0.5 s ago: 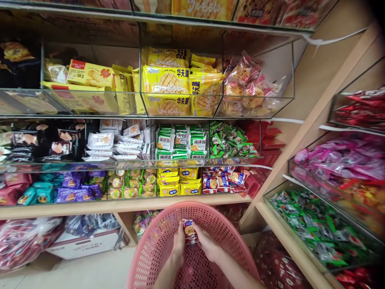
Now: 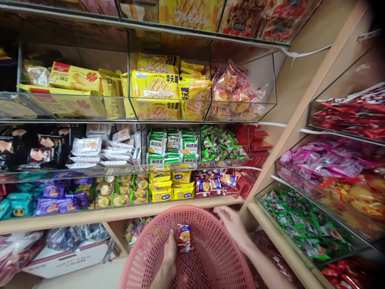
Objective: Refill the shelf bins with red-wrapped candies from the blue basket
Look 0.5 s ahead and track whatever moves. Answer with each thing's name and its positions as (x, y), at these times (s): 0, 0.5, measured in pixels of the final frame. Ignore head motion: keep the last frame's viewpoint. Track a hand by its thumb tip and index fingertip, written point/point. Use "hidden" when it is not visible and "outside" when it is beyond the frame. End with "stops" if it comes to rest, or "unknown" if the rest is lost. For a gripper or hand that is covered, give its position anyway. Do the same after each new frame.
right hand: (216, 209)/(214, 210) (236, 179)/(235, 179)

